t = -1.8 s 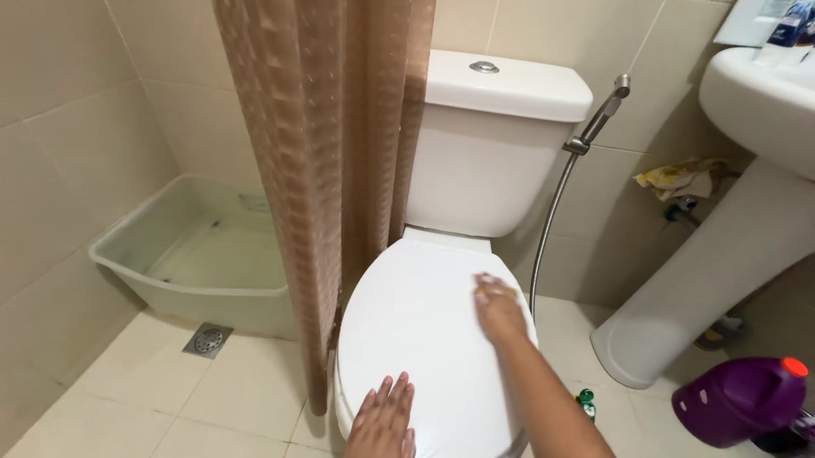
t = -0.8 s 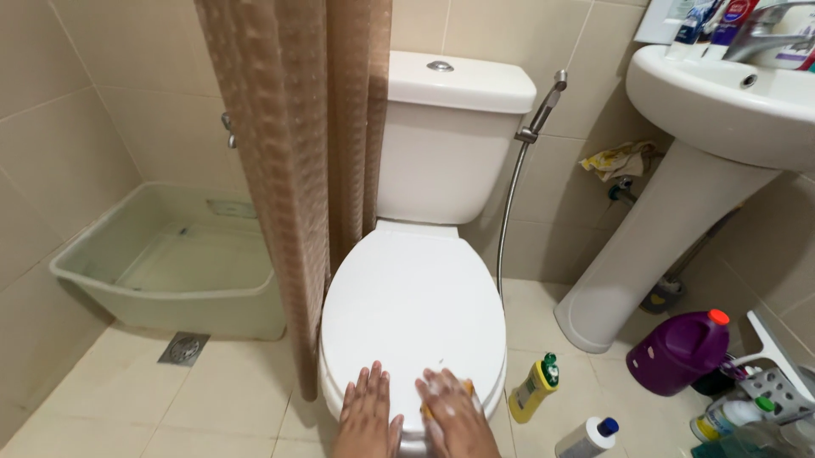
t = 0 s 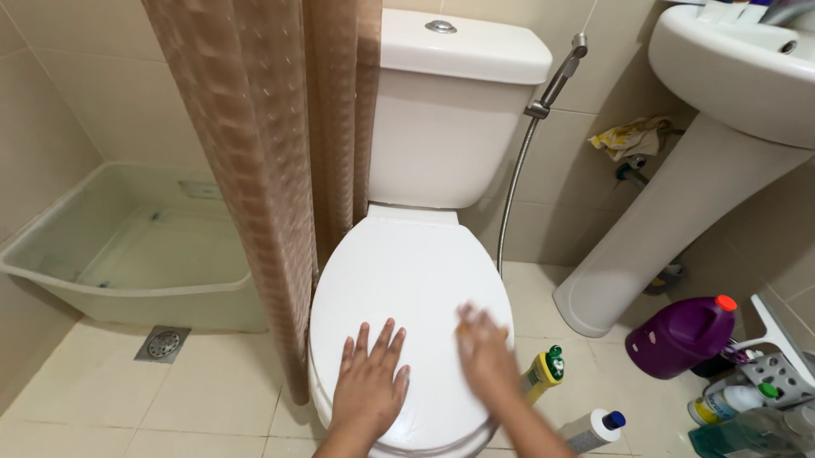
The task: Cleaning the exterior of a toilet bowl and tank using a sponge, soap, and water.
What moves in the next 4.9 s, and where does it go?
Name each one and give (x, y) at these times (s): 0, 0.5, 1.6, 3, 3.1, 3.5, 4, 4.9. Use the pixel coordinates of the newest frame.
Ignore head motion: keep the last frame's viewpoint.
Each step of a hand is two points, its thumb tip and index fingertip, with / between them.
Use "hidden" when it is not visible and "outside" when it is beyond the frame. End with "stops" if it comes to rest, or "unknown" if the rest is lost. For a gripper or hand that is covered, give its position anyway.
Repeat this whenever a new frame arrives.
orange and green sponge: (479, 335) (439, 375) (420, 267) (473, 263) (462, 279) (462, 332) (464, 295) (459, 308)
left hand: (406, 366)/(401, 325) (383, 363)/(374, 324) (377, 374)/(362, 334) (373, 350)/(357, 315) (373, 351)/(358, 316) (372, 348)/(357, 316) stops
right hand: (460, 322)/(462, 306) (414, 381)/(407, 351) (403, 269)/(407, 254) (462, 263)/(467, 245) (449, 276)/(451, 259) (443, 331)/(440, 311) (446, 292)/(446, 273) (438, 308)/(437, 288)

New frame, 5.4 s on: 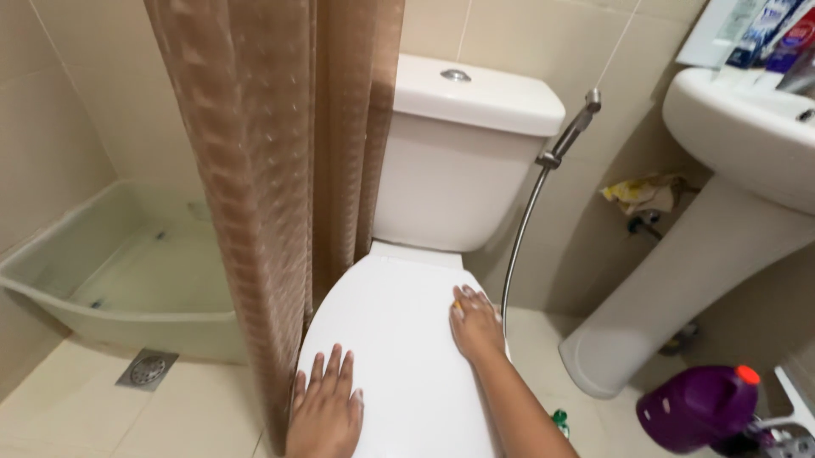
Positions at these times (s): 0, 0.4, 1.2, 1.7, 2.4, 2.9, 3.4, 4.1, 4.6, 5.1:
orange and green sponge: (469, 307) (474, 343) (464, 292) (495, 397) (393, 257) (371, 269) (484, 301) (442, 319) (307, 434) (324, 331)
left hand: (358, 391)/(346, 351) (357, 385)/(346, 348) (360, 381)/(349, 345) (362, 378)/(352, 341) (361, 376)/(351, 335) (361, 373)/(350, 334) (372, 377)/(356, 339) outside/(369, 414) unknown
right hand: (454, 305)/(459, 286) (458, 342)/(461, 318) (453, 293)/(456, 275) (471, 399)/(471, 366) (385, 256)/(391, 244) (362, 265)/(362, 253) (471, 298)/(477, 284) (427, 323)/(430, 304) outside (296, 338)/(295, 321)

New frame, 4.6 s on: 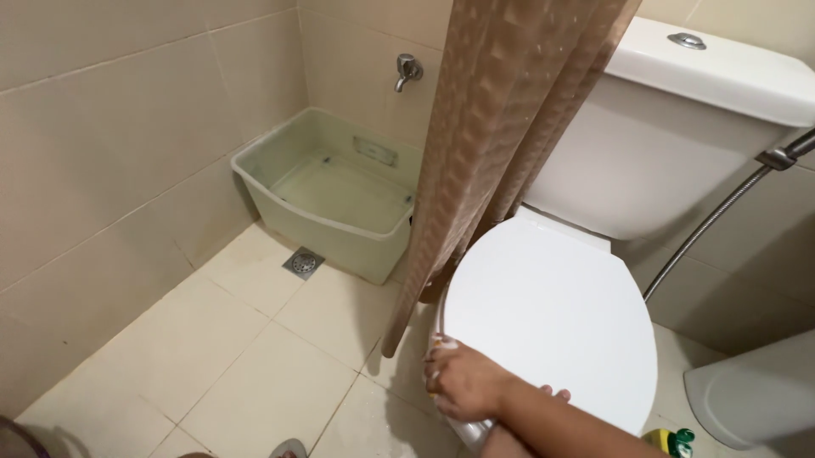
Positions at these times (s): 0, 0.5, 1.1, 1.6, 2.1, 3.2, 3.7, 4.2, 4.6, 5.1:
orange and green sponge: (439, 359) (464, 278) hidden hidden (490, 273) (550, 353) (655, 362) (652, 372) (594, 427) (591, 299)
right hand: (435, 384)/(440, 384) (440, 277)/(438, 263) (446, 243)/(440, 234) (445, 269)/(436, 270) (486, 277)/(483, 271) (539, 351)/(542, 326) (646, 364)/(658, 348) (641, 368)/(661, 355) (588, 409)/(608, 386) (572, 293)/(579, 279)

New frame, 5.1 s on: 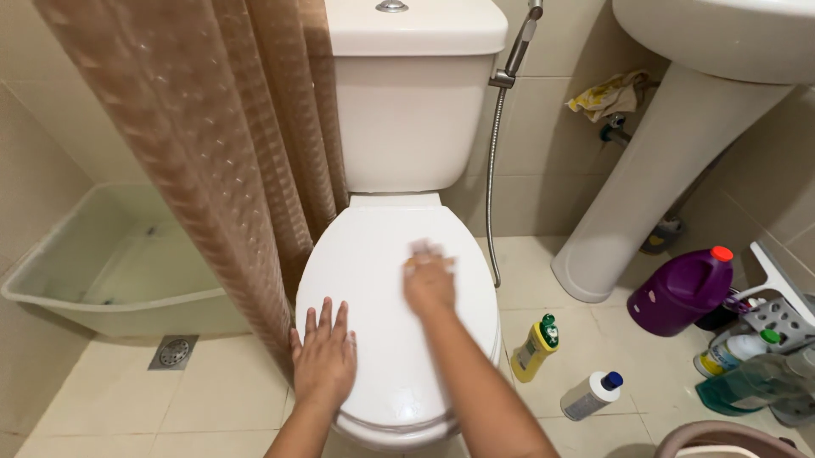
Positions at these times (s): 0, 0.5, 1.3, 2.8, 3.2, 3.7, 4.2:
orange and green sponge: (425, 265) (474, 277) (449, 210) (374, 303) (469, 276) (448, 335) (417, 386)
left hand: (352, 337)/(343, 305) (341, 329)/(329, 299) (347, 330)/(324, 298) (346, 334)/(328, 304) (339, 335)/(323, 303) (354, 357)/(341, 322) (357, 359)/(345, 321)
right hand: (407, 268)/(411, 250) (456, 273)/(460, 255) (441, 206)/(442, 210) (367, 310)/(364, 290) (450, 281)/(452, 267) (431, 338)/(428, 317) (407, 377)/(400, 354)

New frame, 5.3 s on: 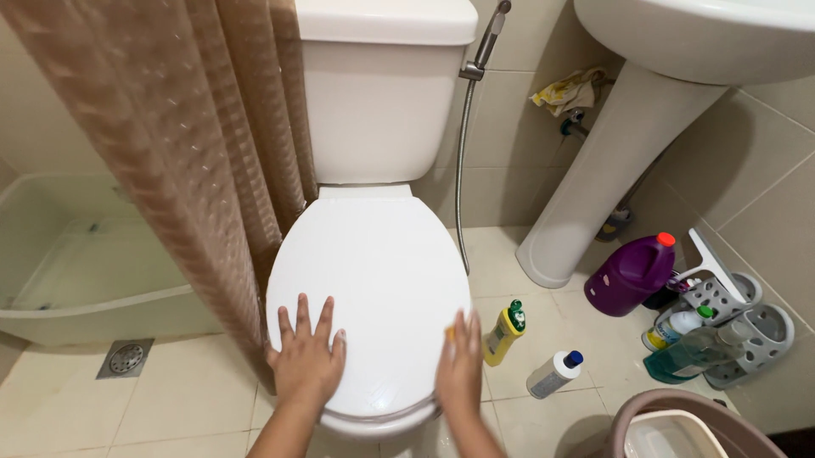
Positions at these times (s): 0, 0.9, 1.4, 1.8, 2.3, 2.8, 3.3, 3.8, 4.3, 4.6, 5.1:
orange and green sponge: (456, 336) (458, 311) (404, 201) (379, 204) (411, 342) (434, 331) (443, 289) (427, 236) (363, 212) (428, 244) (422, 299)
left hand: (340, 334)/(328, 299) (342, 305)/(328, 275) (338, 280)/(324, 256) (333, 286)/(314, 260) (346, 356)/(326, 319) (370, 380)/(354, 339) (355, 340)/(345, 306) (317, 302)/(303, 275) (318, 296)/(289, 274) (324, 296)/(295, 274) (432, 313)/(417, 271)
right hand: (447, 332)/(459, 307) (445, 305)/(458, 280) (391, 204)/(394, 191) (368, 207)/(365, 195) (399, 349)/(397, 318) (417, 335)/(418, 311) (422, 289)/(427, 269) (409, 234)/(413, 219) (350, 213)/(352, 201) (410, 244)/(411, 230) (439, 281)/(426, 276)

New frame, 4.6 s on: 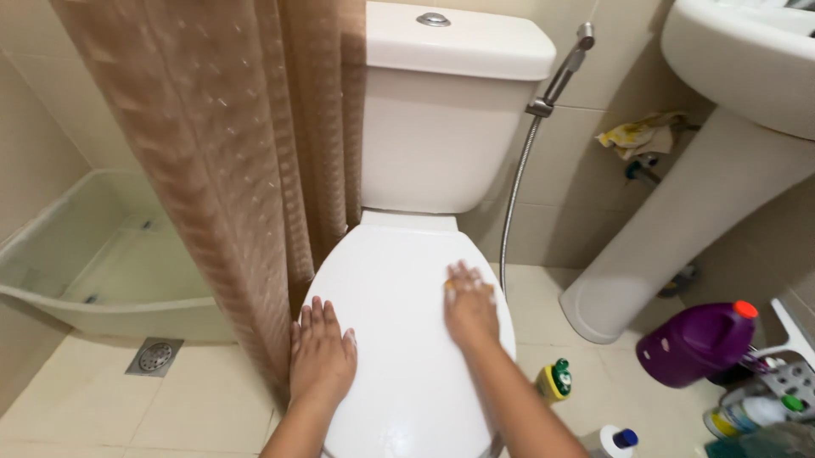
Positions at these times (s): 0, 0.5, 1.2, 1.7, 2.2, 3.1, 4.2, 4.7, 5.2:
orange and green sponge: (465, 288) (453, 349) (446, 317) (455, 326) (482, 327) (462, 329) (440, 307) (559, 346) (537, 344)
yellow bottle with green cap: (553, 382) (553, 382) (554, 381) (590, 315) (702, 252) (587, 324) (567, 380) (598, 402) (598, 402)
left hand: (351, 330)/(324, 302) (462, 369)/(451, 319) (443, 317)/(434, 303) (446, 327)/(444, 296) (471, 338)/(478, 308) (458, 343)/(466, 312) (454, 320)/(446, 301) (563, 355)/(555, 320) (536, 352)/(531, 316)
right hand: (447, 285)/(448, 268) (473, 332)/(460, 324) (535, 377)/(560, 373) (564, 316)/(586, 301) (588, 260)/(560, 233) (532, 300)/(532, 256) (559, 385)/(583, 385) outside outside

